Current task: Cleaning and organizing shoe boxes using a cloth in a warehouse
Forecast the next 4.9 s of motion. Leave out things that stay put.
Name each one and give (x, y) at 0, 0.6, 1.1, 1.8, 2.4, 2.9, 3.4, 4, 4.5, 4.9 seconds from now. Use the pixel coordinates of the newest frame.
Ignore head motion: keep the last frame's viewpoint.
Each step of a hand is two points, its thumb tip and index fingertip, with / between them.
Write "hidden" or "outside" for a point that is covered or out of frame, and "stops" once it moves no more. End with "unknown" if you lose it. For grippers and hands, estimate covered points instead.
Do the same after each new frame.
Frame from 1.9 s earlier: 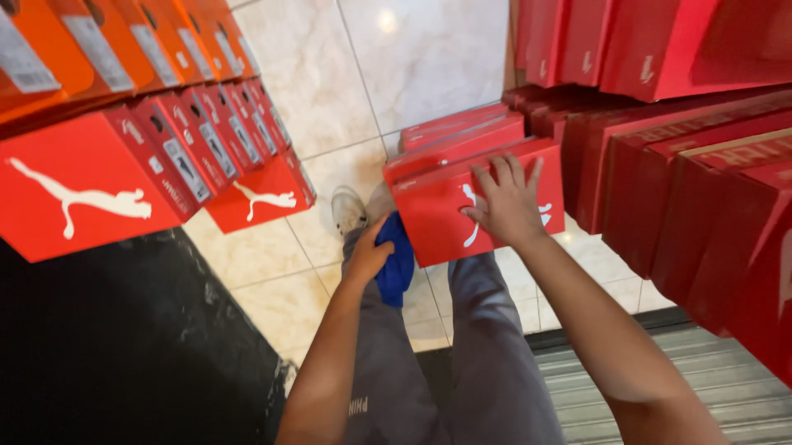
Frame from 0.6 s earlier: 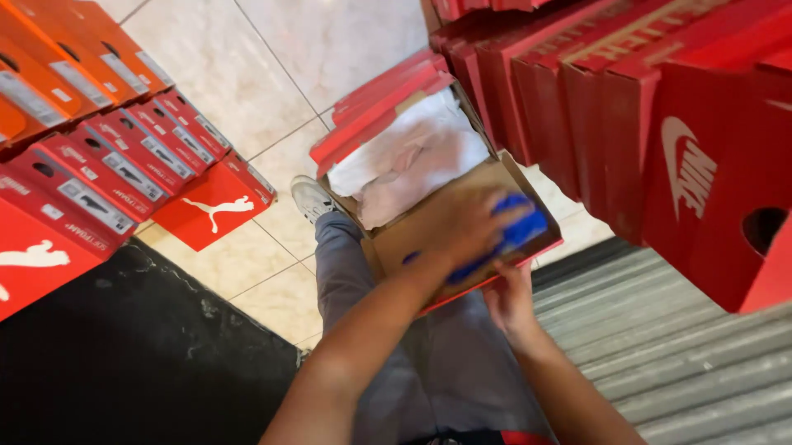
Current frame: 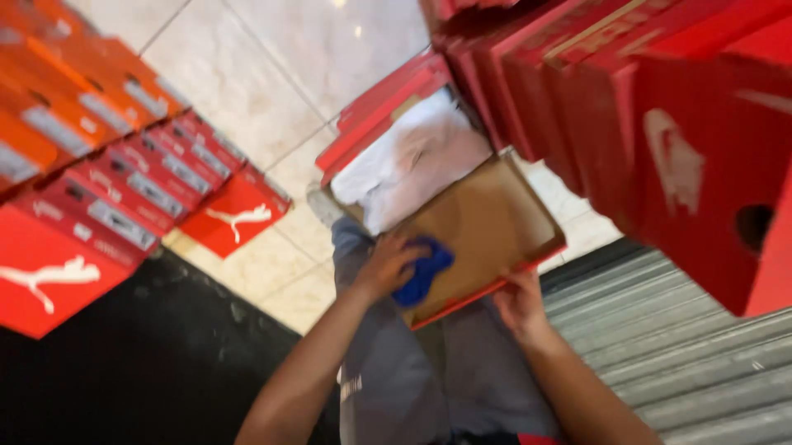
blue cloth: (422, 269) (345, 279) (353, 266) (225, 289) (221, 278) (321, 257) (393, 107) (363, 111) (381, 105) (395, 102)
red Puma shoe box: (415, 171) (384, 164) (365, 189) (214, 252) (219, 250) (210, 236) stops
red Puma shoe box: (386, 105) (386, 105) (386, 105) (386, 105) (386, 105) (386, 105) (382, 139) (390, 137) (395, 136) (378, 160)
left hand: (417, 266)/(429, 251) (339, 236)/(332, 238) (326, 229)/(328, 220) (204, 268)/(210, 266) (197, 260)/(195, 269) (310, 255)/(312, 239) (352, 159)/(314, 159) (349, 163)/(321, 160) (351, 164)/(325, 160) (339, 184)/(317, 182)
right hand: (499, 270)/(512, 251) (436, 135)/(458, 88) (403, 175)/(425, 136) (250, 234)/(260, 205) (247, 224)/(247, 196) (303, 277)/(305, 235) (381, 134)/(393, 89) (346, 108)/(360, 93) (343, 96)/(375, 93) (364, 100)/(380, 91)

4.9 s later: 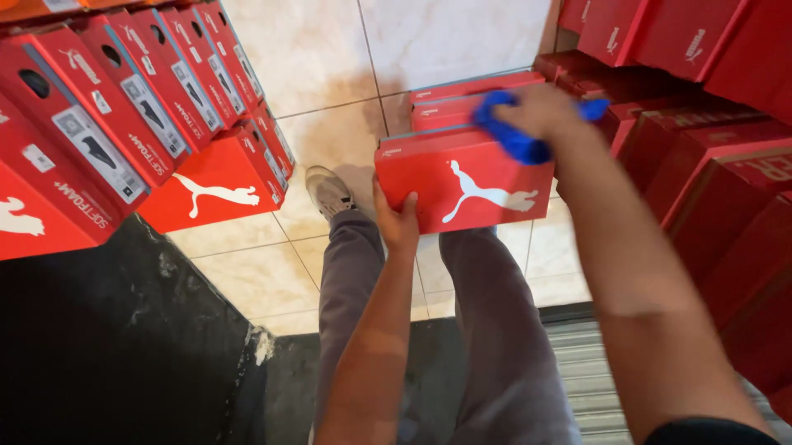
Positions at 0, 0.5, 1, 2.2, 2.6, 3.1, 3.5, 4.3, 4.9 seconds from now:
blue cloth: (517, 126) (549, 139) (546, 201) (402, 218) (374, 114) (367, 193) (464, 249) (498, 233) (555, 300)
red Puma shoe box: (464, 179) (453, 185) (453, 187) (501, 153) (484, 149) (498, 160) (496, 177) (490, 175) (490, 156)
left hand: (411, 189)/(376, 171) (400, 184)/(363, 162) (393, 182)/(360, 156) (387, 223)/(369, 213) (393, 110)/(409, 126) (412, 199)/(410, 209) (466, 283)/(453, 280) (410, 241)/(406, 236) (386, 196)/(394, 185)
right hand: (489, 108)/(498, 101) (565, 121)/(565, 110) (516, 187)/(517, 187) (475, 191)/(476, 173) (486, 155)/(495, 97) (507, 214)/(524, 179) (476, 282)/(488, 217) (496, 239)/(496, 225) (563, 305)/(563, 261)

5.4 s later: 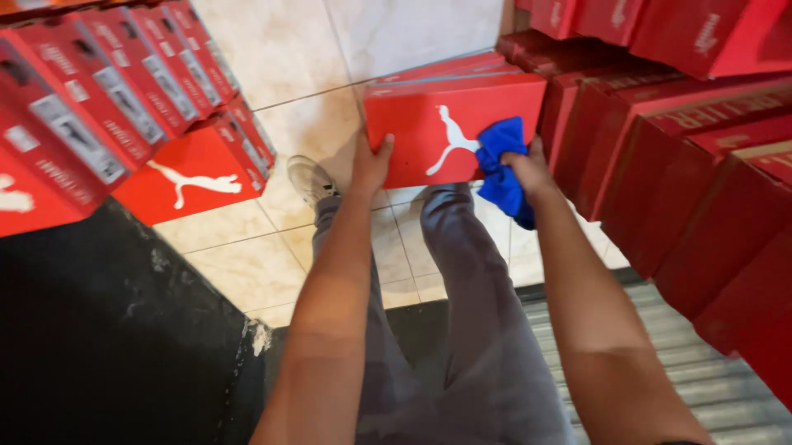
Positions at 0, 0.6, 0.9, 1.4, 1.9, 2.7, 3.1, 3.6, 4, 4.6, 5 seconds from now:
blue cloth: (504, 168) (330, 252) (256, 244) (230, 224) (304, 215) (421, 126) (390, 106) (385, 103) (454, 79) (492, 80) (478, 170)
red Puma shoe box: (453, 130) (241, 226) (172, 213) (157, 205) (154, 217) (167, 204) stops
red Puma shoe box: (439, 73) (439, 73) (439, 73) (439, 73) (439, 73) (453, 114) (458, 115) (458, 121) (432, 131) stops
left hand: (391, 125)/(364, 113) (164, 236)/(163, 226) (97, 216)/(103, 212) (78, 198)/(80, 196) (101, 235)/(76, 236) (390, 129)/(371, 114) (395, 139)/(383, 124) (395, 137)/(380, 125) (377, 142)/(365, 131) stops
right hand: (496, 159)/(519, 131) (321, 254)/(333, 206) (244, 250)/(261, 199) (214, 223)/(232, 174) (301, 214)/(300, 182) (424, 154)/(430, 116) (397, 108)/(412, 80) (391, 108)/(394, 90) (444, 77)/(466, 75) (494, 85)/(506, 73) (454, 155)/(452, 160)

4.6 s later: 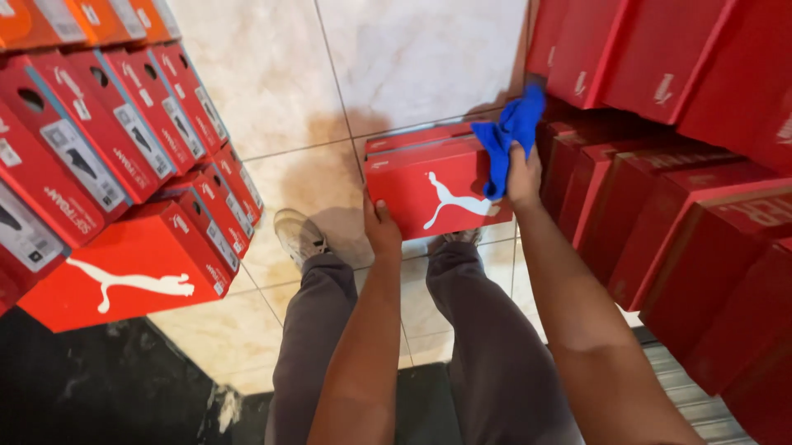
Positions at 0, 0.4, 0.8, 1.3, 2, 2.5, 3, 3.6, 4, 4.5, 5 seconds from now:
blue cloth: (510, 136) (500, 235) (384, 280) (369, 213) (377, 243) (381, 255) (476, 228) (444, 254) (531, 343) (496, 217) (431, 351)
red Puma shoe box: (439, 189) (443, 184) (446, 184) (444, 183) (444, 173) (444, 195) (441, 196) (447, 201) (449, 186) (443, 185) (346, 273)
left hand: (378, 193)/(364, 181) (379, 192)/(364, 180) (378, 227)/(360, 219) (352, 214)/(346, 190) (366, 231)/(373, 222) (367, 274)/(372, 243) (397, 272)/(384, 268) (386, 265)/(391, 266) (357, 229)/(381, 239) (392, 177)/(365, 171) (240, 271)/(213, 256)
right hand: (513, 142)/(524, 129) (473, 216)/(469, 221) (368, 260)/(368, 255) (421, 208)/(428, 143) (430, 168)/(424, 143) (432, 315)/(445, 242) (475, 248)/(476, 224) (425, 268)/(424, 260) (530, 291)/(512, 293) (473, 179)/(499, 168) (400, 315)/(433, 273)

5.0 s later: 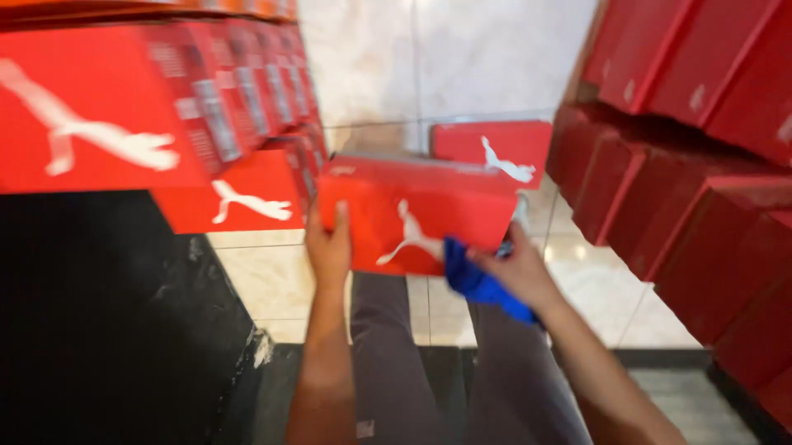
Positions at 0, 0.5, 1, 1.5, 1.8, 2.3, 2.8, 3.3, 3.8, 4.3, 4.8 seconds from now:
blue cloth: (483, 281) (296, 281) (269, 249) (427, 236) (496, 142) (481, 151) (443, 132) (479, 156) (526, 176) (421, 230) (426, 191)
red Puma shoe box: (415, 220) (261, 213) (244, 206) (203, 216) (214, 228) stops
red Puma shoe box: (495, 148) (495, 148) (495, 148) (495, 148) (495, 148) (482, 152) (495, 157) (486, 159) (480, 155) (484, 156) (487, 153)
left hand: (344, 197)/(322, 185) (128, 208)/(141, 202) (134, 192)/(147, 191) (298, 257)/(273, 238) (423, 188)/(411, 172) (438, 163)/(424, 146) (444, 168)/(429, 154) (441, 164)/(425, 155) (437, 166)/(420, 157) (439, 176)/(421, 168) (412, 170)/(406, 165)
right hand: (464, 246)/(490, 223) (279, 253)/(313, 229) (264, 225)/(291, 193) (444, 211)/(448, 204) (478, 168)/(497, 148) (473, 172)/(484, 147) (442, 128)/(451, 129) (475, 161)/(484, 140) (541, 158)/(537, 163) (422, 207)/(415, 217) (479, 165)/(487, 116)

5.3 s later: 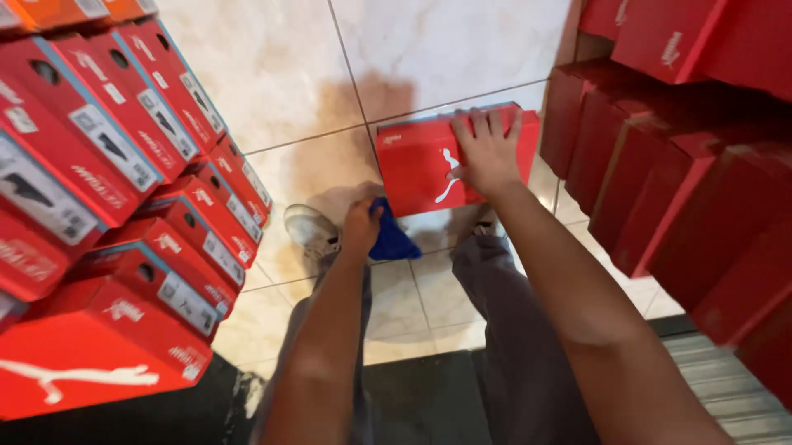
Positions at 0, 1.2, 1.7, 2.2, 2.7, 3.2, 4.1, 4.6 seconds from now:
blue cloth: (389, 235) (405, 257) (422, 267) (415, 245) (492, 198) (501, 314) outside outside
red Puma shoe box: (455, 158) (449, 171) (456, 178) (457, 172) (453, 164) (423, 264) outside outside
left hand: (381, 202)/(375, 191) (383, 250)/(387, 251) (389, 249)/(393, 256) (377, 225)/(396, 240) (392, 157)/(371, 147) (325, 231)/(294, 206) outside outside
right hand: (455, 173)/(452, 118) (424, 282)/(414, 254) (440, 284)/(431, 259) (446, 268)/(437, 241) (488, 164)/(517, 139) (479, 274)/(507, 220) outside/(67, 399) outside/(86, 387)

